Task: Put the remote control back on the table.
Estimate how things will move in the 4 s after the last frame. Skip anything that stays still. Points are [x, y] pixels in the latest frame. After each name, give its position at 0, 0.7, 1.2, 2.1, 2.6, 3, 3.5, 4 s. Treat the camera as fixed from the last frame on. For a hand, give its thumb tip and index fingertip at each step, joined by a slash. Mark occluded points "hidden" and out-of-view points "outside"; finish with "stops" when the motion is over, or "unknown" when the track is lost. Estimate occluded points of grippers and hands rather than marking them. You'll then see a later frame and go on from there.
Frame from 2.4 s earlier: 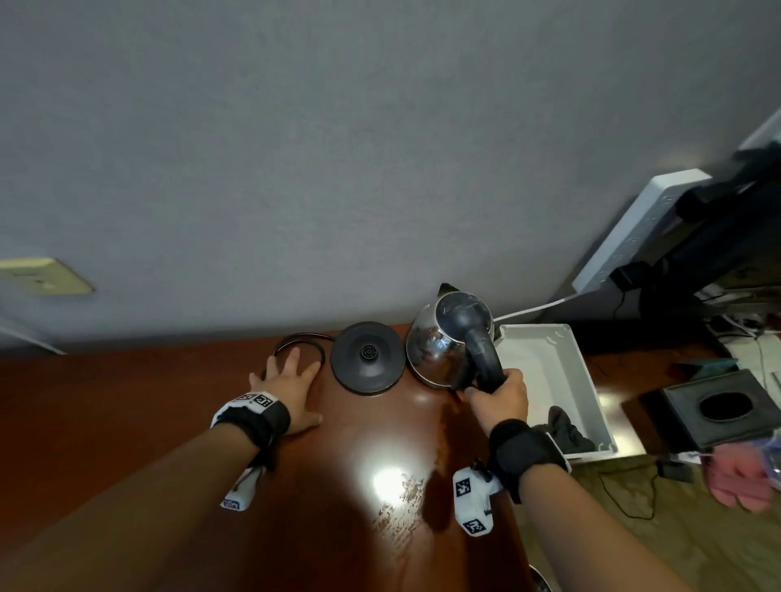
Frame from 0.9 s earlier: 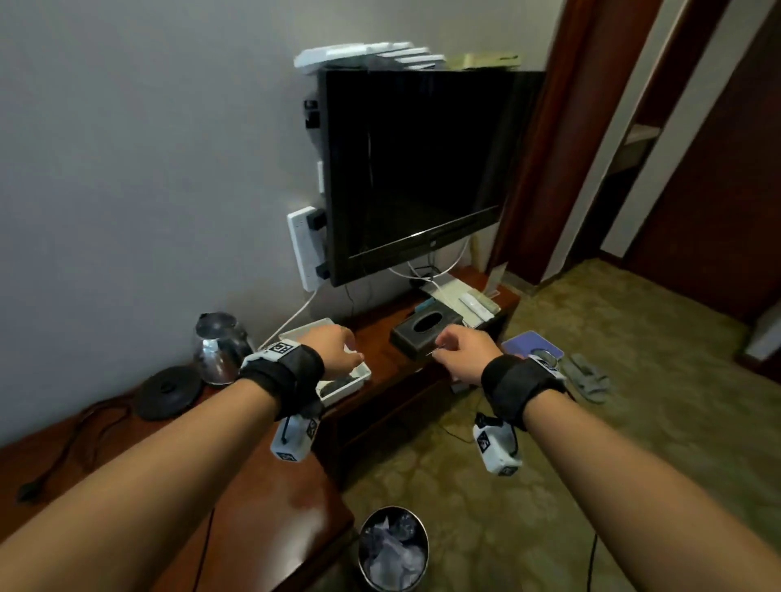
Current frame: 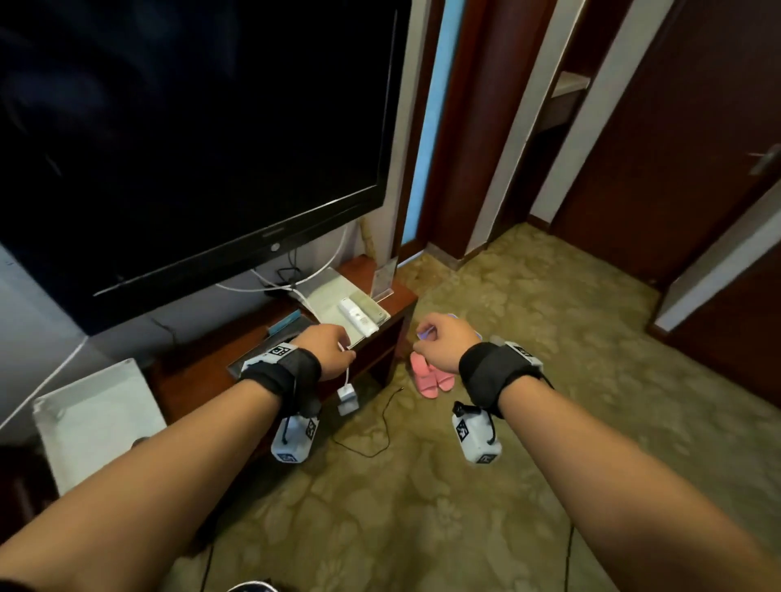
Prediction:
white remote control: [358, 317] [358, 317] [358, 317] [355, 312] [316, 287] [252, 367] outside hidden
beige remote control: [370, 308] [370, 308] [370, 308] [363, 300] [327, 262] [262, 319] [88, 591] outside
left hand: [355, 352]/[348, 345] [377, 298]/[370, 296] [364, 312]/[349, 312] [361, 316]/[355, 322] [320, 293]/[313, 295] [254, 370]/[252, 380] outside unknown
right hand: [416, 342]/[419, 336] [410, 281]/[410, 280] [384, 303]/[382, 299] [370, 306]/[369, 305] [335, 264]/[329, 262] [278, 323]/[269, 320] [126, 590]/[106, 580] outside

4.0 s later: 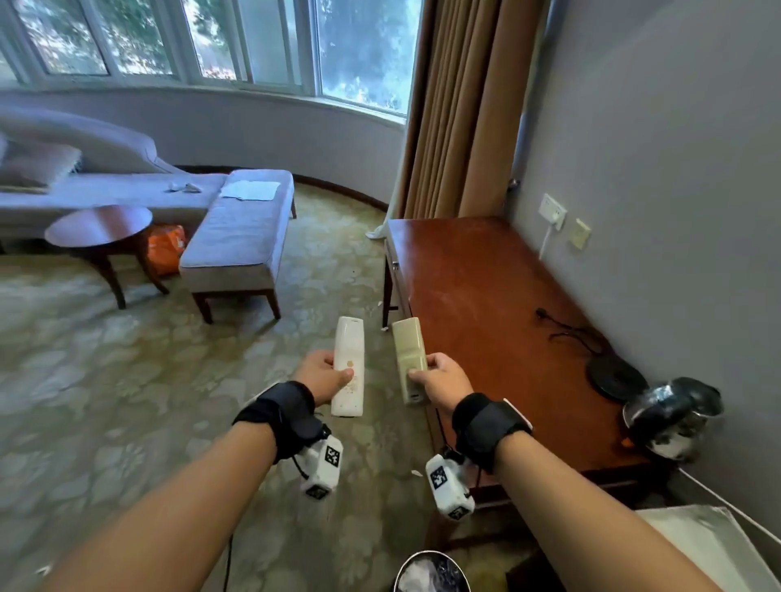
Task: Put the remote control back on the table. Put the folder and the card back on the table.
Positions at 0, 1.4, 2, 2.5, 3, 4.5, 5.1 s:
white remote control: [349, 365] [360, 206] [412, 190] [442, 193] [454, 210] [458, 208] [451, 184]
beige remote control: [410, 359] [388, 204] [433, 188] [458, 196] [464, 209] [461, 204] [455, 187]
left hand: [350, 374]/[347, 373] [361, 210]/[359, 209] [412, 197]/[409, 196] [442, 200]/[440, 200] [452, 218]/[451, 219] [455, 218]/[459, 219] [463, 202]/[471, 207]
right hand: [408, 373]/[414, 366] [388, 211]/[391, 211] [432, 199]/[436, 198] [456, 206]/[458, 209] [459, 220]/[464, 226] [460, 221]/[465, 228] [460, 211]/[466, 218]

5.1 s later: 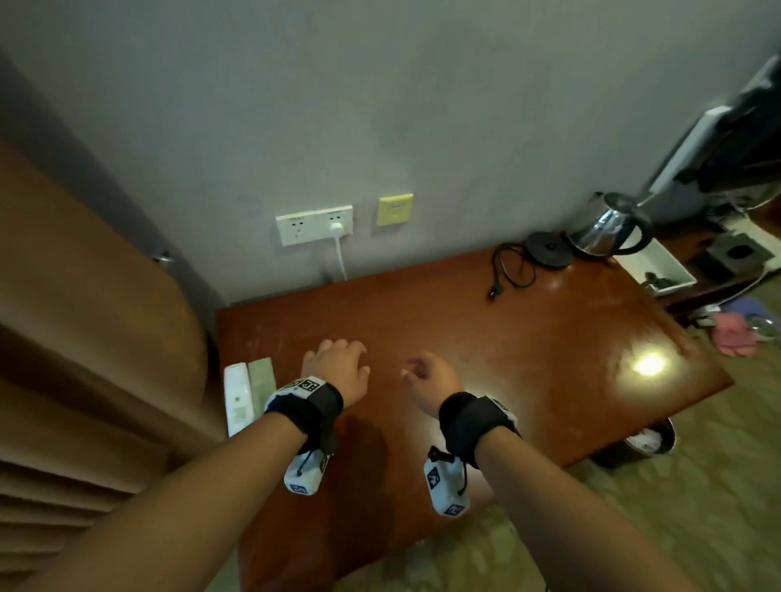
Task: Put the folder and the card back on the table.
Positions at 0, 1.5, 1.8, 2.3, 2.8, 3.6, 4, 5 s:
white folder: [757, 238] [757, 238] [757, 238] [757, 238] [757, 238] [757, 238] [749, 239] outside
left hand: [368, 362]/[366, 347] outside outside outside outside outside [780, 257]/[748, 250] outside
right hand: [402, 369]/[407, 360] outside outside outside outside outside outside outside

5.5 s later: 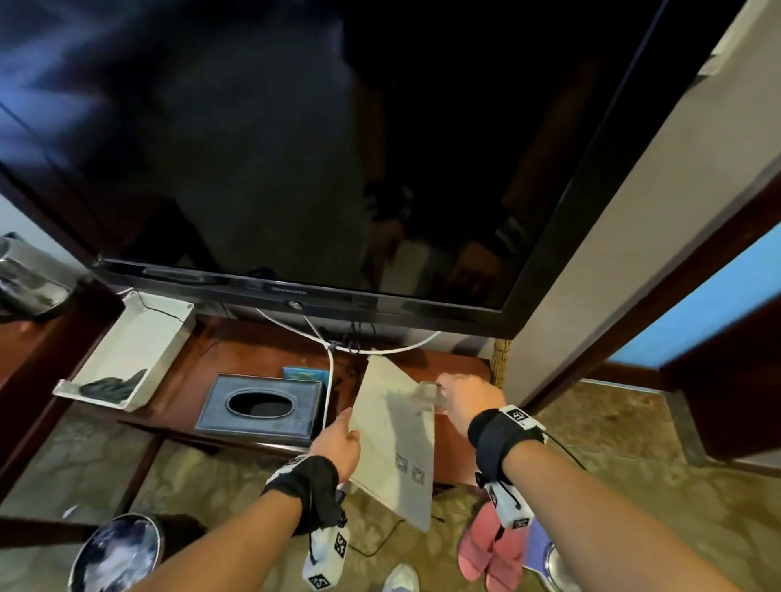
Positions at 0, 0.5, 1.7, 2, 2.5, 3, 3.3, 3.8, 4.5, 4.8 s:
white folder: [393, 439] [266, 467] outside outside outside outside outside outside outside outside
clear acrylic card stand: [431, 395] [344, 409] outside outside outside outside outside outside outside outside
left hand: [354, 429]/[353, 406] [211, 455]/[227, 426] outside outside outside outside outside outside outside outside
right hand: [446, 394]/[438, 388] [351, 399]/[349, 394] outside outside outside outside outside outside outside outside

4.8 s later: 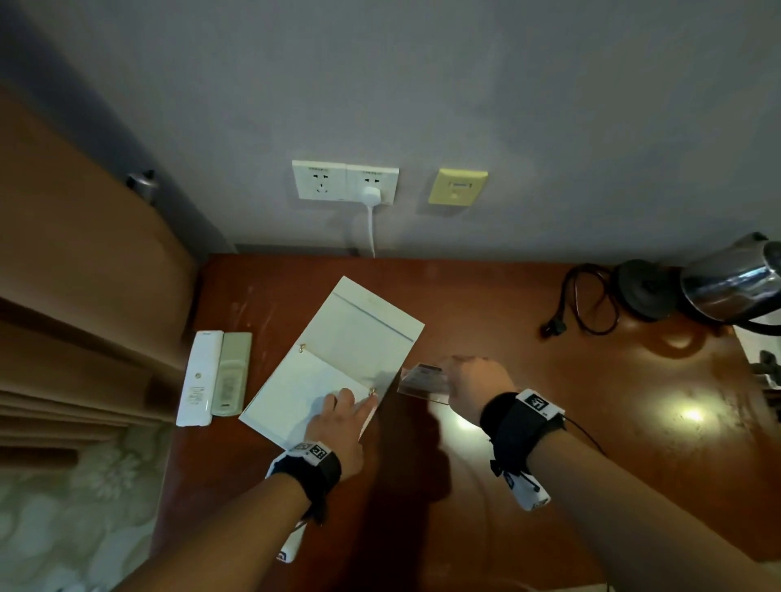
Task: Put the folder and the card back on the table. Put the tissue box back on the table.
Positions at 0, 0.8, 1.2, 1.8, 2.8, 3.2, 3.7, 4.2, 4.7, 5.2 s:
white folder: [334, 369] [340, 380] [315, 315] [256, 232] [264, 212] stops
clear acrylic card stand: [426, 382] [432, 382] [412, 318] [367, 276] [351, 263] [347, 253] stops
left hand: [365, 442]/[372, 389] [317, 359]/[305, 342] [275, 313]/[270, 297] [212, 234]/[204, 207] [217, 211]/[208, 190] [226, 241]/[209, 216] [230, 278]/[195, 244] [227, 372]/[209, 344] [276, 352]/[269, 318] [669, 479]/[647, 435]
right hand: [452, 382]/[441, 374] [455, 385]/[453, 377] [433, 317]/[433, 314] [386, 274]/[386, 276] [370, 260]/[373, 264] [365, 246]/[371, 247] [358, 266]/[368, 243] [337, 327]/[351, 301] [389, 356]/[397, 338] outside

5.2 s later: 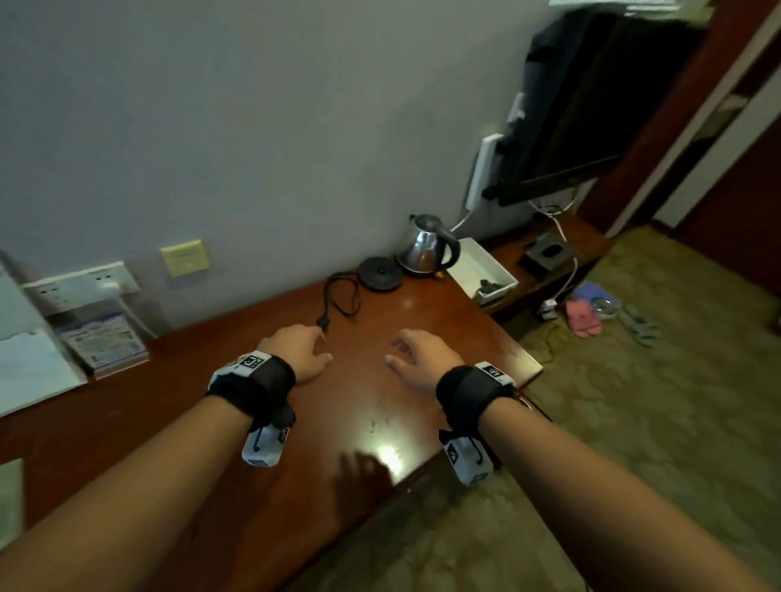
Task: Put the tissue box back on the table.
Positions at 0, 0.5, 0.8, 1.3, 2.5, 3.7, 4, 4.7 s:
dark tissue box: [548, 254] [548, 254] [548, 254] [548, 254] [548, 254] [541, 267] [541, 268] [550, 249]
small blue card: hidden [543, 237] [543, 237] [543, 237] [543, 237] [542, 238] [541, 239] [576, 205]
left hand: [334, 353]/[326, 339] [489, 321]/[476, 312] [549, 298]/[538, 294] [621, 270]/[612, 268] [587, 239]/[577, 240] [557, 271]/[539, 264] [556, 271]/[539, 265] [566, 251]/[556, 250]
right hand: [387, 354]/[391, 341] [521, 325]/[523, 319] [590, 300]/[591, 300] [667, 278]/[666, 280] [611, 223]/[606, 223] [548, 236]/[540, 232] [548, 234]/[543, 235] [580, 203]/[578, 199]

